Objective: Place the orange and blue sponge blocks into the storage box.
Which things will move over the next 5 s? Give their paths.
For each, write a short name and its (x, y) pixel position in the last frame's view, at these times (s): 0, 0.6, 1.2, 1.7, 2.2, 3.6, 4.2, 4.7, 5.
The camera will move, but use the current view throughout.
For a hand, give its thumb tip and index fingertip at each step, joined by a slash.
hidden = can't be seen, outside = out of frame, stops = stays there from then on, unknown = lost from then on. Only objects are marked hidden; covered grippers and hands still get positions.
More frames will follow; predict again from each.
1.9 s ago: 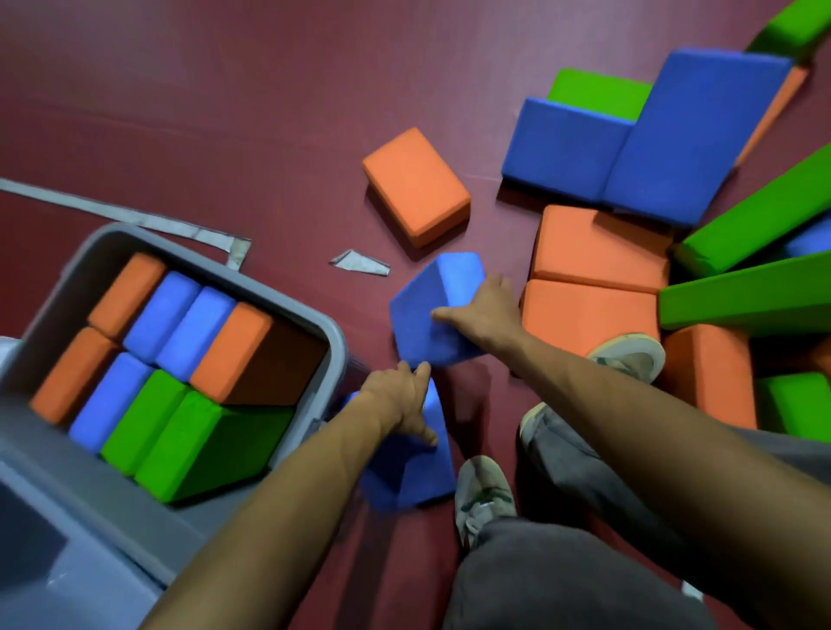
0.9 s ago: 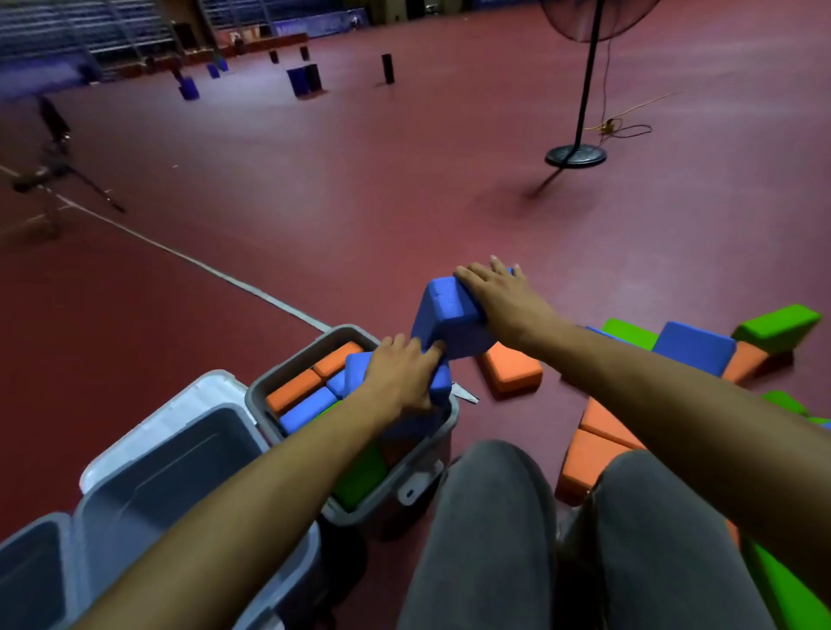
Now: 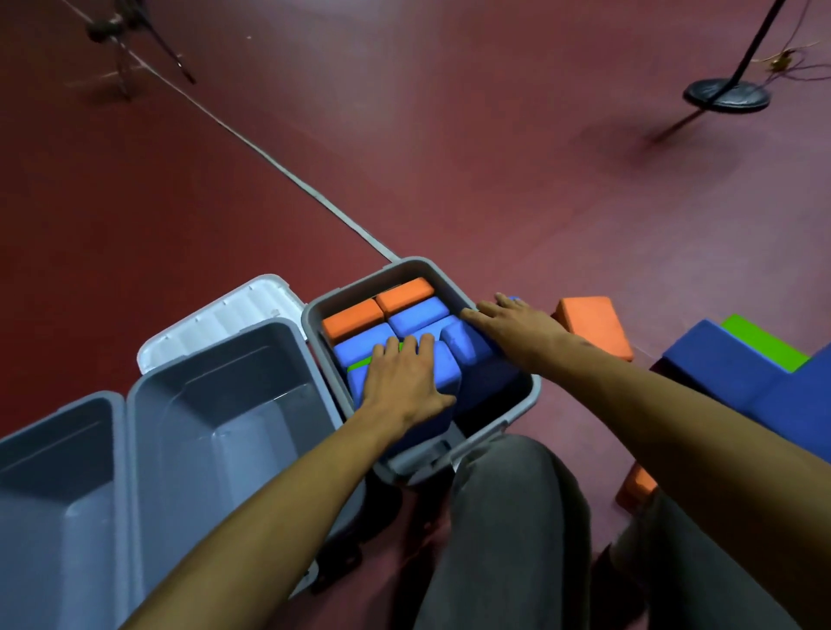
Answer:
blue sponge block: (408, 394) (412, 400) (411, 406) (412, 421) (413, 419) (418, 427) stops
blue sponge block: (483, 355) (478, 364) (470, 376) (467, 385) (471, 385) (469, 392) stops
left hand: (454, 390)/(427, 340) (455, 405)/(428, 358) (450, 411)/(425, 378) (447, 423)/(423, 374) (445, 433)/(422, 373) (472, 389)/(449, 350) (424, 424)/(400, 381) (407, 376)/(385, 345) (391, 334)/(373, 311)
right hand: (502, 335)/(467, 308) (494, 355)/(462, 328) (504, 398)/(472, 362) (483, 397)/(457, 361) (467, 418)/(460, 359) (497, 386)/(477, 342) (454, 425)/(437, 385) (430, 394)/(427, 351) (409, 333)/(410, 302)

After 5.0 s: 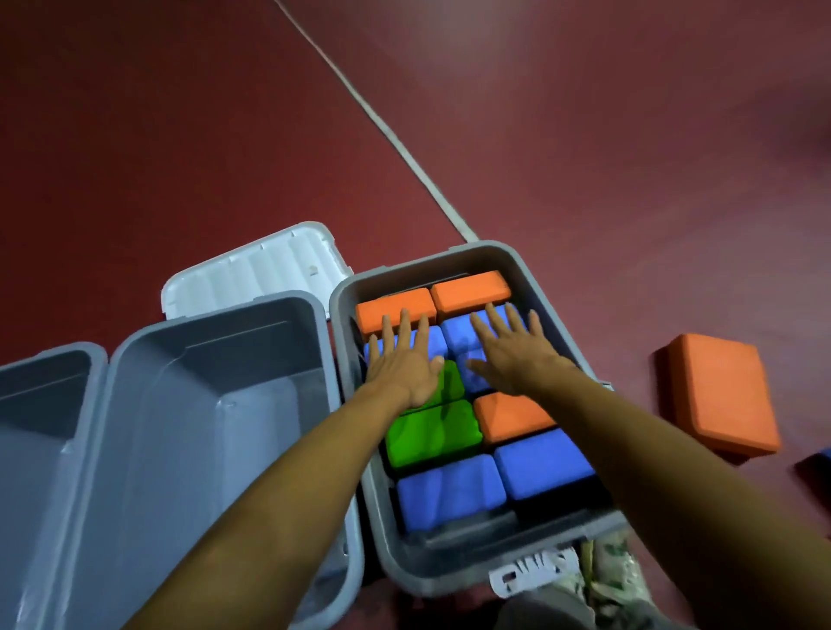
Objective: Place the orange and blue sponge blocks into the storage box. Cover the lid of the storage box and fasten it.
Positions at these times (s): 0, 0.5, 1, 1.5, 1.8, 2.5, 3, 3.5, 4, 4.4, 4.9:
left hand: (440, 354)/(422, 313) (437, 331)/(417, 300) (439, 343)/(415, 313) (433, 338)/(410, 308) (453, 373)/(419, 345) (466, 394)/(431, 361) (304, 390)/(262, 348) outside outside outside outside
right hand: (466, 357)/(476, 311) (445, 333)/(458, 296) (451, 332)/(469, 307) (447, 329)/(456, 299) (476, 353)/(495, 319) (480, 389)/(500, 360) (370, 382)/(379, 318) outside outside outside outside

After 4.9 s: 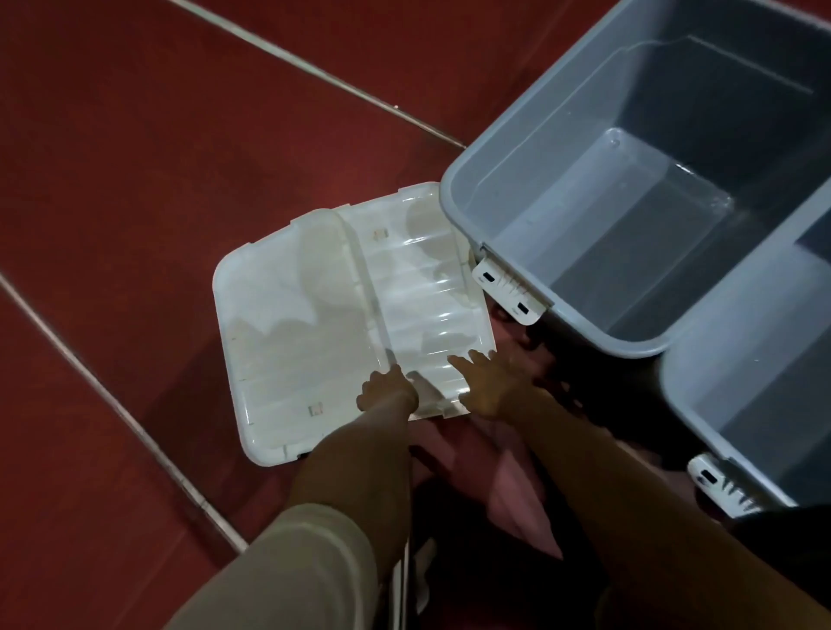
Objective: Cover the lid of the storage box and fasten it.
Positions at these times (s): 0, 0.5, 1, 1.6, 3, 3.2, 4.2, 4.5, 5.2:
white storage box lid: (299, 338) (299, 338) (305, 329) (312, 332) (313, 91) outside hidden hidden hidden
left hand: (404, 388)/(395, 371) (395, 383)/(392, 371) (406, 341)/(392, 332) (412, 367)/(404, 371) (429, 148)/(413, 163) (514, 52)/(492, 88) unknown
right hand: (460, 396)/(450, 353) (432, 373)/(420, 333) (442, 366)/(429, 326) (418, 345)/(419, 309) (462, 211)/(466, 184) (517, 198)/(530, 165) unknown

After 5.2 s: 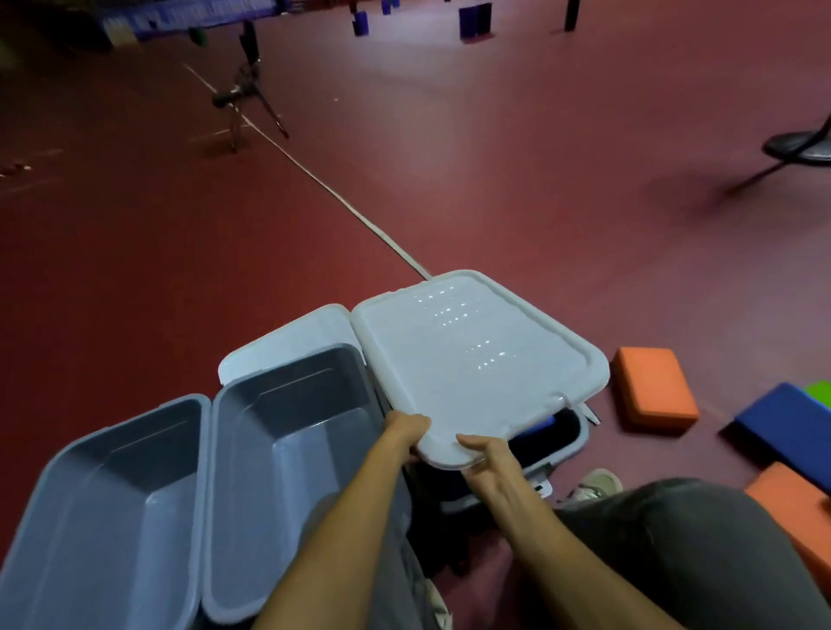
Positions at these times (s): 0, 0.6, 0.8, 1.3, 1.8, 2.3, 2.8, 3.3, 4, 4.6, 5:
white storage box lid: (474, 361) (473, 393) (471, 393) (470, 397) (469, 393) (467, 392) (465, 391) (465, 391) stops
left hand: (429, 426)/(420, 426) (421, 463)/(412, 464) (425, 461)/(414, 462) (425, 473)/(404, 469) (487, 498)/(498, 459) (488, 488)/(509, 462) (491, 486)/(513, 460) (492, 484)/(513, 460) (499, 486)/(513, 459) (484, 454)/(485, 434) (459, 410)/(454, 381)
right hand: (450, 434)/(454, 431) (468, 467)/(459, 479) (467, 468)/(463, 481) (471, 479)/(466, 517) (493, 474)/(506, 507) (516, 477)/(518, 486) (514, 475)/(509, 484) (511, 469)/(512, 492) (508, 468)/(514, 489) (522, 448)/(524, 455) (480, 397)/(484, 400)

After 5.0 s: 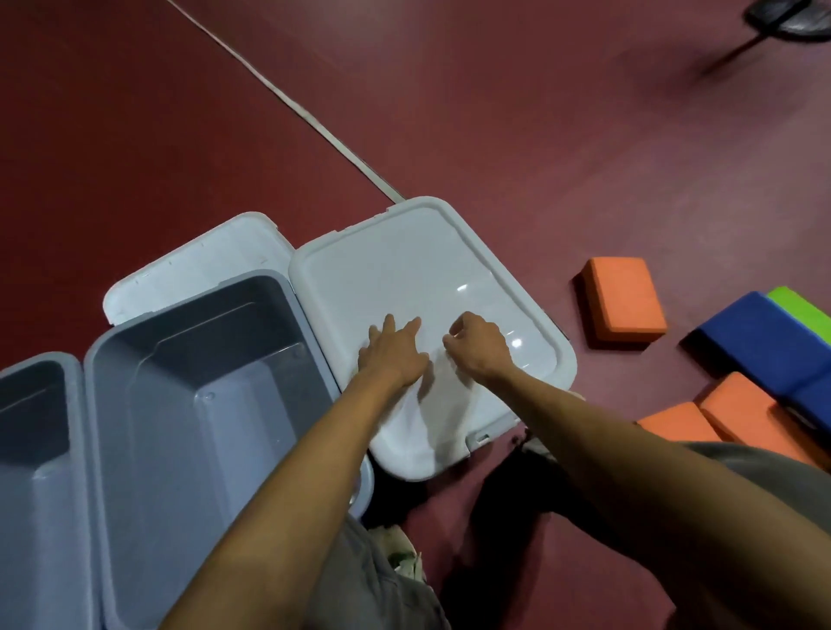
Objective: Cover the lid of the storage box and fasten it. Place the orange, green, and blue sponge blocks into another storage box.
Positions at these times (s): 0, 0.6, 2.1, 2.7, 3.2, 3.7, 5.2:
white storage box lid: (431, 335) (431, 335) (432, 333) (436, 339) (440, 341) (444, 344) (416, 318)
left hand: (424, 354)/(415, 316) (387, 271)/(357, 236) (392, 310)/(361, 255) (392, 311)/(362, 257) (391, 309)/(360, 259) (391, 306)/(360, 264) outside
right hand: (450, 338)/(455, 339) (377, 266)/(380, 234) (325, 225)/(350, 241) (328, 221)/(348, 238) (322, 227)/(348, 238) (334, 241)/(340, 228) outside

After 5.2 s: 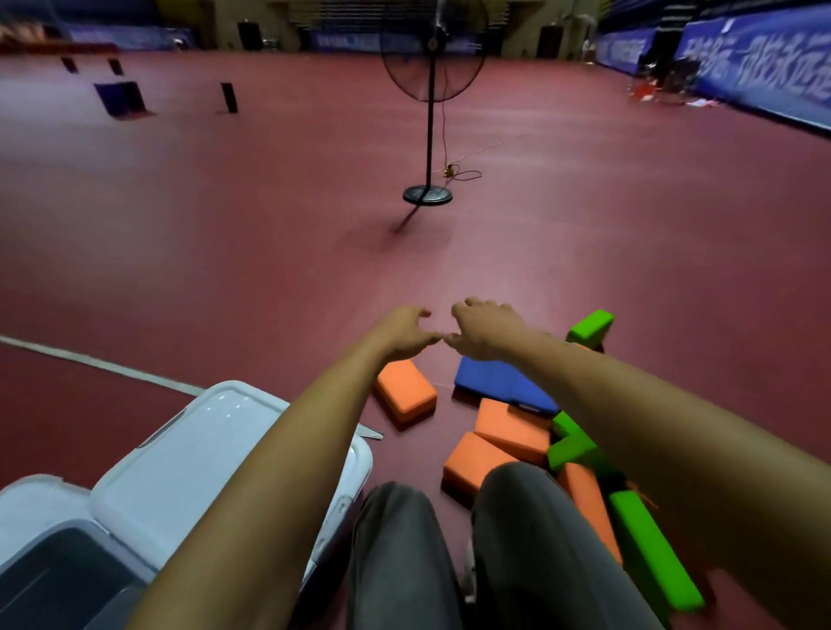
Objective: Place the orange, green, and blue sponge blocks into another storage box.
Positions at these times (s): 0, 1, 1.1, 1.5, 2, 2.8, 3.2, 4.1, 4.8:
orange sponge block: (475, 465) (475, 465) (475, 465) (475, 465) (480, 473) (463, 497) (497, 455) (138, 480) outside
green sponge block: (578, 452) (578, 452) (578, 452) (598, 456) (583, 473) (586, 466) (586, 446) (280, 381) (89, 526)
left hand: (442, 333)/(426, 311) (588, 421)/(580, 403) (581, 429)/(572, 409) (541, 464)/(544, 453) (526, 484)/(523, 455) (510, 479)/(480, 455) (520, 449)/(513, 417) (142, 510)/(114, 444) outside
right hand: (443, 334)/(460, 315) (616, 436)/(622, 422) (611, 445)/(617, 430) (602, 441)/(599, 420) (560, 438)/(557, 444) (562, 433)/(560, 439) (564, 404)/(564, 403) (250, 395)/(233, 379) (31, 587)/outside

